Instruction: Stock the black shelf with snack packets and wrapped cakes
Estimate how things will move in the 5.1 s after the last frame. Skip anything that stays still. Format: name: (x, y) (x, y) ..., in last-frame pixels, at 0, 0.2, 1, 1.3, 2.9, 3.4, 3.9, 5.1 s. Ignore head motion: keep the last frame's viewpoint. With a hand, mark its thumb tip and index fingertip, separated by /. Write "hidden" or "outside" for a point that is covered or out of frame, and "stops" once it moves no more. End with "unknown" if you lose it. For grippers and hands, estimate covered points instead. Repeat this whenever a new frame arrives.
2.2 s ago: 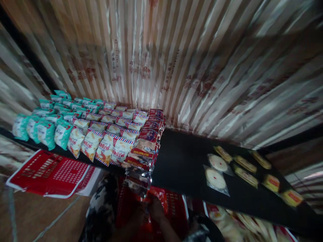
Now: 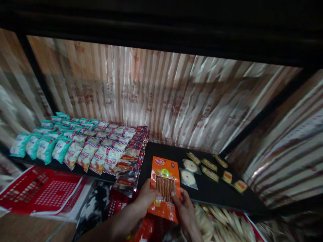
orange snack stick packet: (165, 188) (166, 168) (156, 145) stops
orange snack stick packet: hidden hidden hidden hidden hidden (134, 223) (134, 219) (166, 195)
left hand: (160, 192)/(158, 180) (162, 178)/(156, 165) (159, 153)/(155, 150) (159, 151)/(155, 149) unknown
right hand: (173, 191)/(173, 189) (172, 170)/(173, 169) (161, 147)/(163, 145) (160, 148)/(163, 145) unknown

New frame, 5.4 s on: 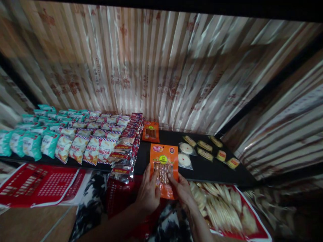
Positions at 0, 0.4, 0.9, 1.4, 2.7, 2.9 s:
orange snack stick packet: (164, 171) (161, 157) (153, 138) (152, 135) stops
left hand: (156, 187)/(157, 171) (159, 173)/(160, 159) (157, 151)/(154, 142) (156, 148)/(153, 140) stops
right hand: (167, 175)/(167, 171) (165, 156)/(164, 155) (157, 137)/(159, 136) (156, 135)/(158, 131) (156, 137)/(156, 135) (157, 139)/(156, 137)

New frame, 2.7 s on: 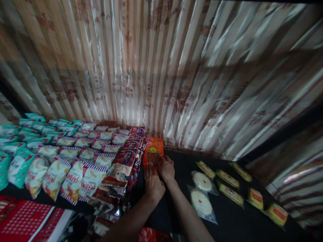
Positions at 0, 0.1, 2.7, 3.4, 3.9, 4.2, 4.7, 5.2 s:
orange snack stick packet: (153, 156) (153, 156) (155, 145) stops
orange snack stick packet: hidden hidden outside outside outside (165, 218) (159, 177) (155, 166)
left hand: (158, 182)/(155, 168) (157, 182)/(154, 169) (115, 236)/outside outside outside (151, 227)/(145, 199) (154, 185)/(154, 174) (151, 175)/(154, 170)
right hand: (160, 162)/(160, 157) (160, 164)/(160, 160) outside outside outside (182, 216)/(179, 207) (169, 169)/(170, 166) (164, 160)/(166, 158)

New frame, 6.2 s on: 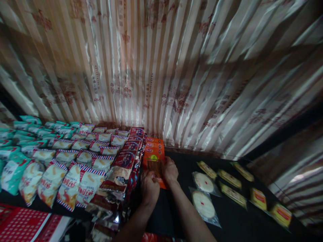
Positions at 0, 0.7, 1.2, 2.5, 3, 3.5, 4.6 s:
left hand: (152, 180)/(155, 173) (154, 183)/(155, 172) (156, 238)/(169, 227) unknown
right hand: (164, 161)/(165, 158) (164, 161)/(165, 159) (169, 194)/(169, 186) unknown

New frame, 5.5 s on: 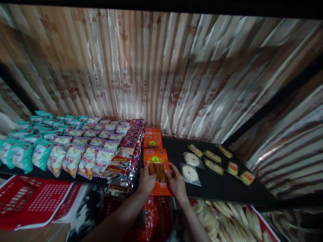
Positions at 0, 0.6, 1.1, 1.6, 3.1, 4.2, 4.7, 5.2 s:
orange snack stick packet: (157, 172) (155, 155) (154, 155) stops
orange snack stick packet: hidden hidden hidden hidden (129, 223) hidden (133, 229) outside
left hand: (153, 174)/(149, 164) (154, 156)/(153, 152) (153, 158)/(149, 153) (154, 158)/(148, 153) (131, 226)/(132, 221) unknown
right hand: (167, 170)/(168, 164) (163, 154)/(163, 151) stops

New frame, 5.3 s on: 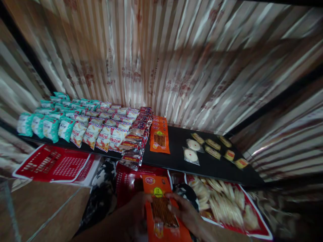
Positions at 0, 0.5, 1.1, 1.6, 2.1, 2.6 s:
orange snack stick packet: (163, 209) (169, 179) (164, 152) (162, 146) stops
left hand: (157, 201)/(163, 196) (162, 174)/(157, 162) (160, 150)/(157, 146) (161, 144)/(158, 141) (161, 145)/(155, 140) (161, 146)/(155, 140)
right hand: (167, 204)/(163, 196) (177, 175)/(177, 166) (170, 150)/(170, 146) (169, 144)/(168, 141) stops

